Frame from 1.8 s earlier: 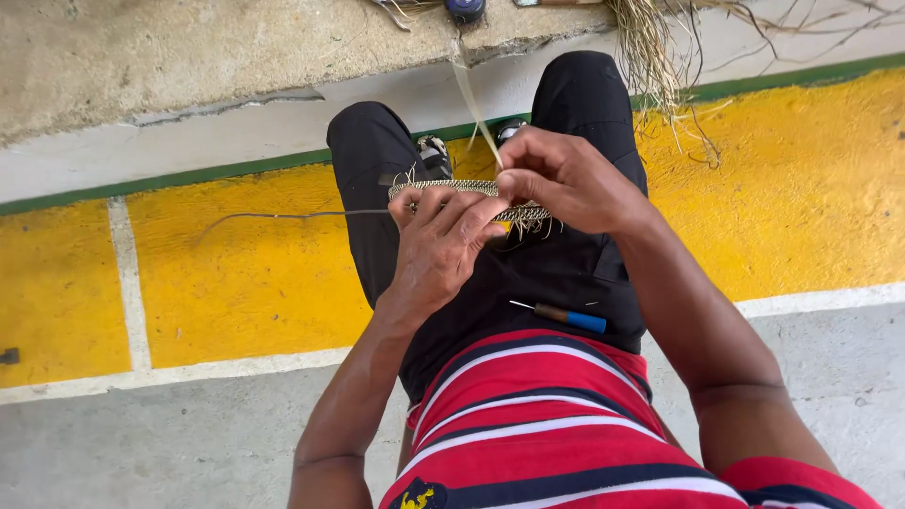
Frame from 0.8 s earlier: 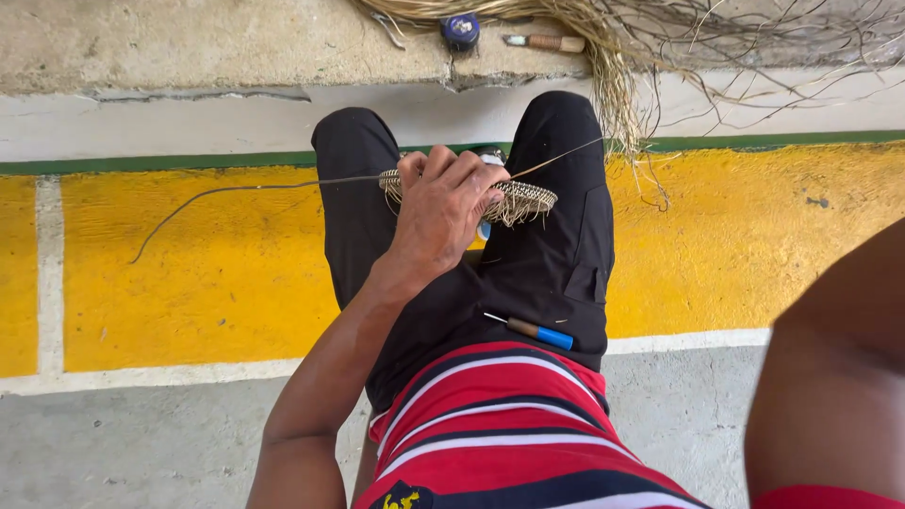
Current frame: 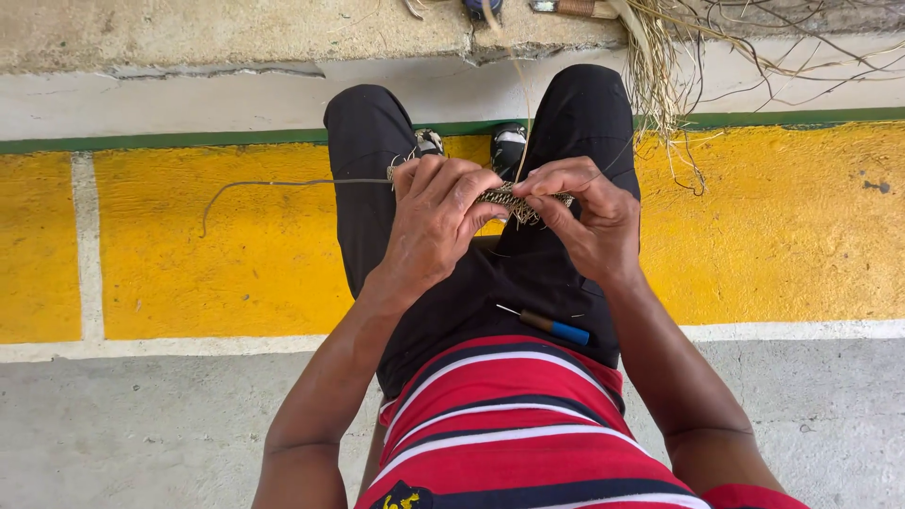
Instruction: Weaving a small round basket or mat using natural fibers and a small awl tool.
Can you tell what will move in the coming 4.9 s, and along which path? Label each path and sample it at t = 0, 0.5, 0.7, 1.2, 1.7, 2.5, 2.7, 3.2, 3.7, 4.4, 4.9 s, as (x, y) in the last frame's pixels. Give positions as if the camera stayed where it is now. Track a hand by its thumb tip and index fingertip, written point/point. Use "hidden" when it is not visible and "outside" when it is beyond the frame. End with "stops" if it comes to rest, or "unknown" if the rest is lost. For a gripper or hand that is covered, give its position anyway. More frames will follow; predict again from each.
pale fiber weaving strand: (526, 113) (528, 122) (508, 134) (507, 141) (436, 237) (550, 234) (513, 204) (560, 175) (525, 219) (567, 192) (551, 151)
left hand: (506, 212)/(498, 178) (504, 217)/(494, 190) (502, 219)/(493, 192) (504, 222)/(494, 197) (476, 227)/(487, 211) (491, 234)/(492, 211) (491, 232)/(496, 213) (499, 217)/(510, 195) (496, 222)/(520, 199) (485, 218)/(516, 190) (492, 225)/(521, 203)
right hand: (531, 200)/(537, 193) (521, 219)/(526, 206) (515, 216)/(521, 203) (517, 225)/(519, 209) (533, 228)/(527, 219) (504, 215)/(496, 213) (501, 172)/(495, 168) (523, 170)/(517, 162) (548, 172)/(539, 163) (501, 139)/(505, 171) unknown

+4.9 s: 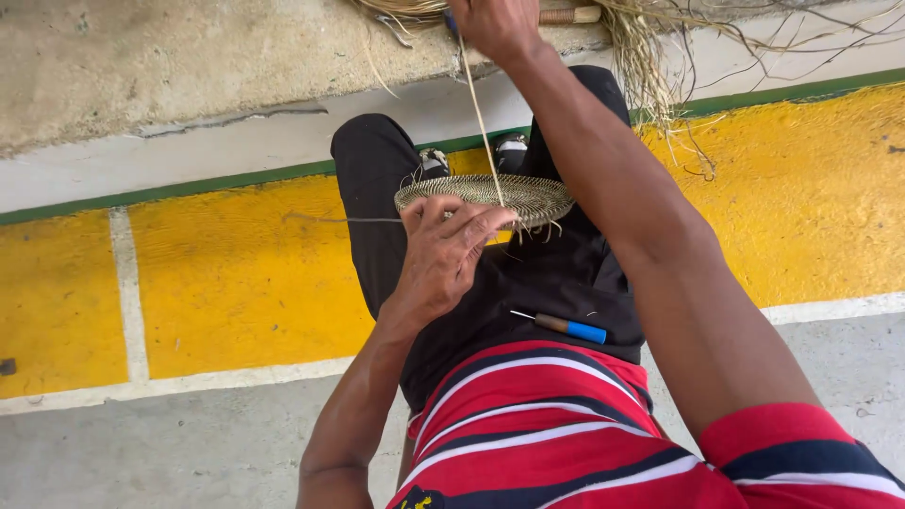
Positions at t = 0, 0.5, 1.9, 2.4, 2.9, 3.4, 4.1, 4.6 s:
small round woven basket: (484, 199) (479, 198) (470, 198) (465, 201) (470, 208) stops
pale fiber weaving strand: (535, 162) (501, 110) (551, 122) (485, 198) (510, 262) (513, 327) (497, 221) (519, 262)
left hand: (488, 238)/(513, 214) (489, 215)/(484, 192) (487, 216)/(414, 177) (492, 227)/(481, 203) (491, 239)/(483, 214) (491, 236)/(489, 218) (484, 236)/(500, 214) (490, 233)/(502, 215)

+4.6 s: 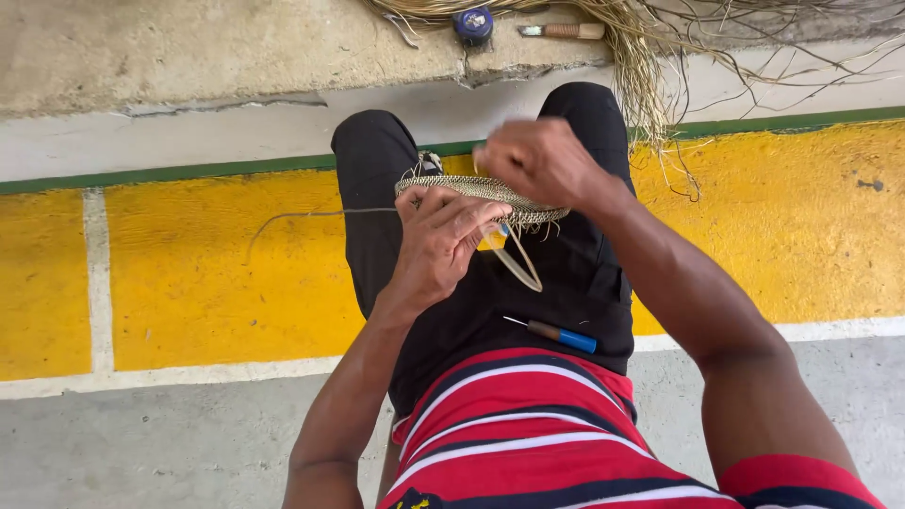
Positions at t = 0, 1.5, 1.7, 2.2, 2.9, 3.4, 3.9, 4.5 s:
pale fiber weaving strand: (520, 262) hidden (454, 122) (539, 148) (475, 83) (491, 75) (458, 163) (530, 335)
left hand: (495, 230)/(508, 212) (491, 197)/(481, 171) (490, 204)/(480, 169) (479, 203)/(486, 176) (490, 212)/(480, 185) (487, 216)/(480, 194) (493, 235)/(484, 215) (493, 232)/(504, 212)

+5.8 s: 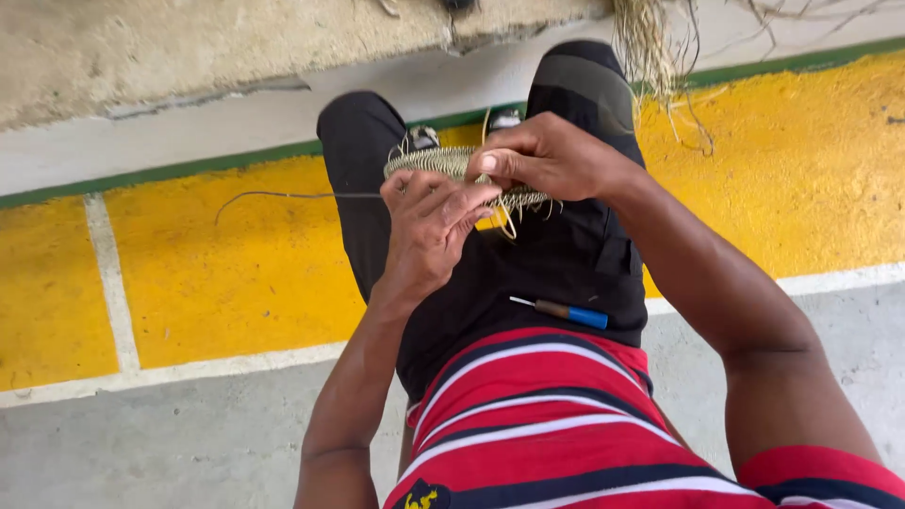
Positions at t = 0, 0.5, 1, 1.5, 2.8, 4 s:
pale fiber weaving strand: (502, 212) (462, 108) (441, 106) (494, 200) (519, 70) (482, 128)
left hand: (490, 214)/(496, 191) (492, 206)/(497, 184) (488, 198)/(468, 171) (484, 200)/(482, 166) (488, 197)/(458, 171) (482, 217)/(457, 199)
right hand: (480, 156)/(481, 180) (448, 7)/(472, 27) unknown

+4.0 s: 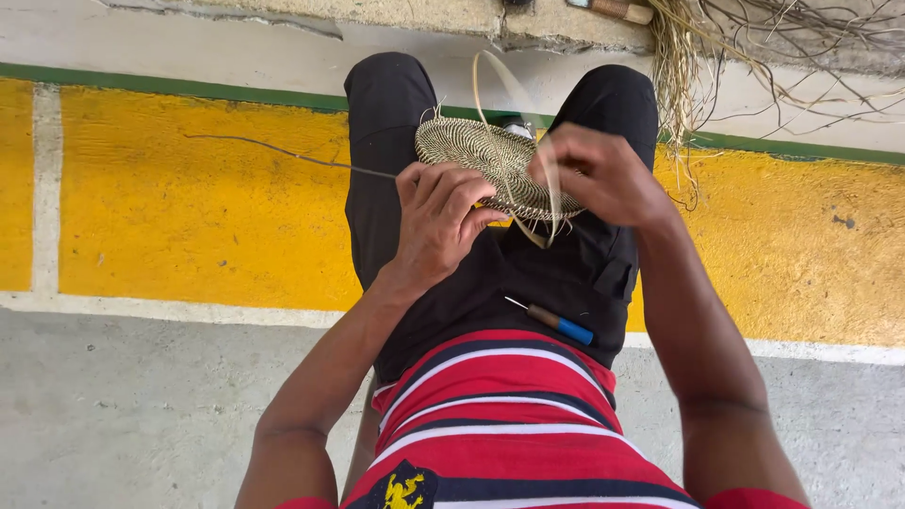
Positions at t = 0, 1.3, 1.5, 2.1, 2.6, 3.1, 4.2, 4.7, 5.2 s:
small round woven basket: (496, 168) (500, 193) (500, 192) (504, 193) (492, 185) (493, 185) (497, 194) (509, 188) (506, 225)
pale fiber weaving strand: (530, 127) (540, 144) (539, 125) (534, 127) (513, 253) (529, 212) (523, 215) (571, 303) (585, 273)
left hand: (506, 216)/(491, 190) (482, 243)/(477, 213) (460, 230)/(452, 216) (464, 217)/(447, 203) (444, 202)/(441, 189) (458, 179)/(452, 174) (515, 233)/(526, 217) (515, 236)/(531, 215) (507, 253)/(541, 228)
right hand: (531, 189)/(527, 173) (549, 235)/(540, 219) (550, 232)/(543, 218) (549, 226)/(539, 215) (531, 226)/(515, 206) (533, 227)/(504, 204) (506, 179)/(505, 168) (560, 229)/(558, 223) (525, 216)/(512, 219)

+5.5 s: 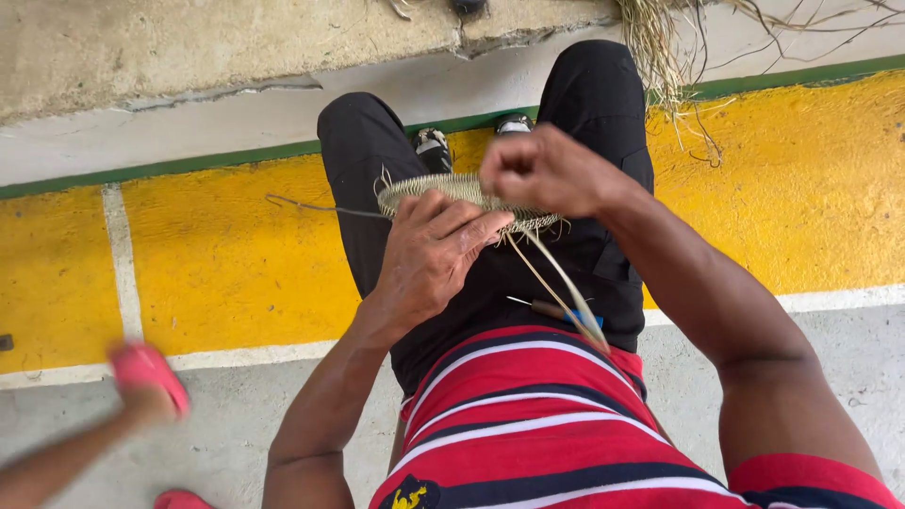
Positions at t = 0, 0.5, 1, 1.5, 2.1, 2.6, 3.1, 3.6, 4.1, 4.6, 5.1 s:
small round woven basket: (471, 202) (471, 188) (475, 189) (488, 182) (485, 187) (474, 190) (472, 190) (470, 194) stops
pale fiber weaving strand: (559, 276) (526, 238) (517, 220) (468, 113) (492, 89) (592, 58) (558, 31) (558, 31) (564, 48) (560, 70) (537, 302)
left hand: (494, 244)/(512, 218) (494, 232)/(514, 206) (498, 229)/(514, 203) (497, 221)/(512, 196) (499, 218)/(485, 188) (498, 223)/(482, 194) (496, 223)/(481, 194) (498, 227)/(483, 201) (497, 228)/(484, 203) (496, 232)/(486, 208) (499, 249)/(484, 227)
right hand: (491, 172)/(491, 179) (494, 179)/(495, 179) (498, 158)/(499, 174) (466, 18)/(481, 34) (622, 35)/(642, 17) (524, 208)/(531, 196) (508, 213)/(513, 202) (506, 219)/(512, 205) (505, 223)/(510, 212) (510, 233)/(507, 222) (500, 229)/(492, 224)

